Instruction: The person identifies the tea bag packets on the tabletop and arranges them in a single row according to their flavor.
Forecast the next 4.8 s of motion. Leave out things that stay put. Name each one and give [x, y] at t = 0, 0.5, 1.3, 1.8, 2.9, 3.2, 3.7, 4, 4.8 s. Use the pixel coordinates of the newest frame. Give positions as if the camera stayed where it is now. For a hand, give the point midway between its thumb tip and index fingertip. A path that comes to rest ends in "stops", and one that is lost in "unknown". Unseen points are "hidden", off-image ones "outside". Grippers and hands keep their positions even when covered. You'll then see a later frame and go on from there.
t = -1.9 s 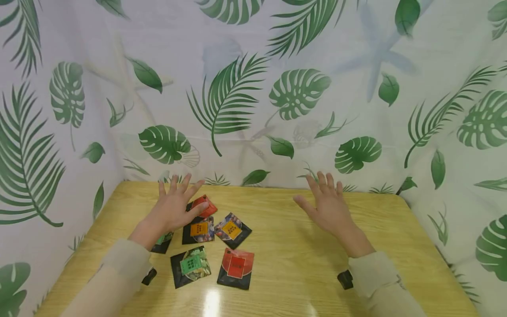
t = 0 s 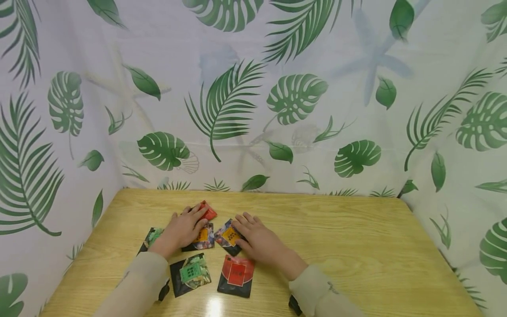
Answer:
purple tea packet with orange label: [231, 237] [231, 236] [246, 232] [256, 228] [274, 224] [282, 222] [295, 220] [303, 218] [314, 217]
right hand: [243, 225] [236, 230] [251, 223] [263, 218] [278, 216] [286, 215] [298, 213] [306, 211] [315, 208]

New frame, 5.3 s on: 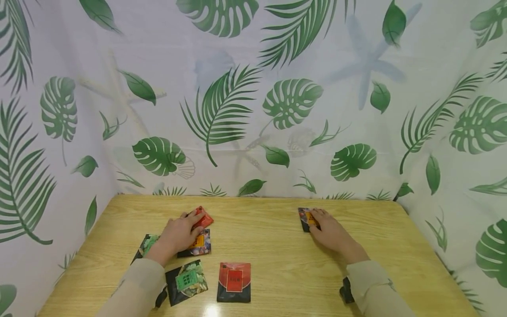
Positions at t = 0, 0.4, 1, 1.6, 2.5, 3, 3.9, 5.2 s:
purple tea packet with orange label: [195, 243] [195, 243] [196, 243] [202, 244] [209, 247] [213, 246] [226, 236] [248, 229]
left hand: [215, 215] [216, 214] [214, 226] [220, 232] [227, 234] [227, 234] [240, 226] [261, 219]

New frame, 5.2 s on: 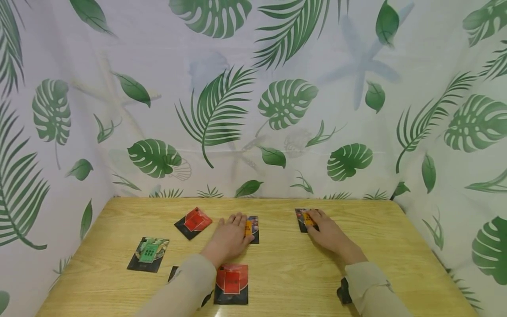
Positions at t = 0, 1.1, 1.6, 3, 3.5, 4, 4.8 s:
purple tea packet with orange label: [246, 230] [265, 227] [271, 224] [281, 222] stops
left hand: [258, 220] [276, 217] [281, 215] [291, 213] [293, 213] [294, 212] [271, 217]

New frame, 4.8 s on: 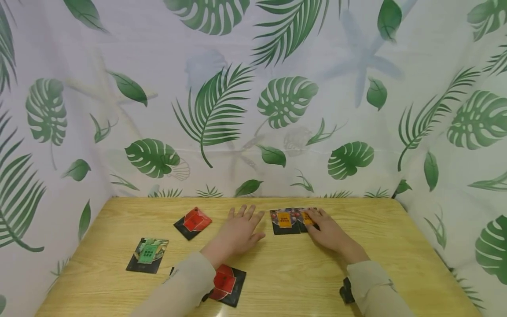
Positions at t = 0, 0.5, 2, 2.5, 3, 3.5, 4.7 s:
red and black tea packet: [193, 223] [193, 223] [196, 225] [204, 225] [217, 225] [220, 227] [248, 227]
left hand: [272, 217] [248, 216] [213, 215] [221, 216] [234, 217] [235, 218] [263, 217]

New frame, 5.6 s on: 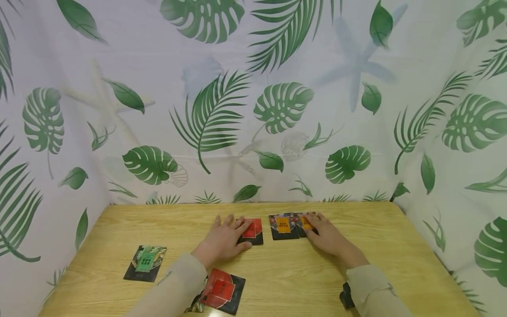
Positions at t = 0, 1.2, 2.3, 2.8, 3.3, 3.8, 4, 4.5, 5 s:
red and black tea packet: [223, 291] [223, 291] [223, 291] [223, 291] [223, 291] [224, 291] [223, 289] [224, 282] [224, 280]
left hand: [260, 225] [268, 221] [258, 225] [247, 245] [240, 263] [241, 274] [240, 272] [240, 266] [234, 259]

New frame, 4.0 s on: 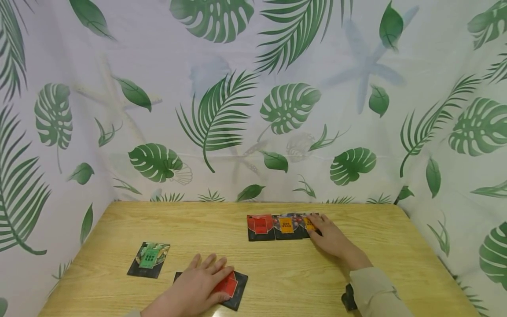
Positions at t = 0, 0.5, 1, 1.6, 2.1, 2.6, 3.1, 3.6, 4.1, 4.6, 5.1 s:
red and black tea packet: [226, 288] [227, 281] [227, 279] [227, 274] [224, 266] [220, 258] [217, 251] [220, 250] [221, 246] [222, 243] [224, 240]
left hand: [243, 271] [243, 266] [237, 258] [240, 264] [236, 257] [234, 249] [232, 244] [233, 241] unknown

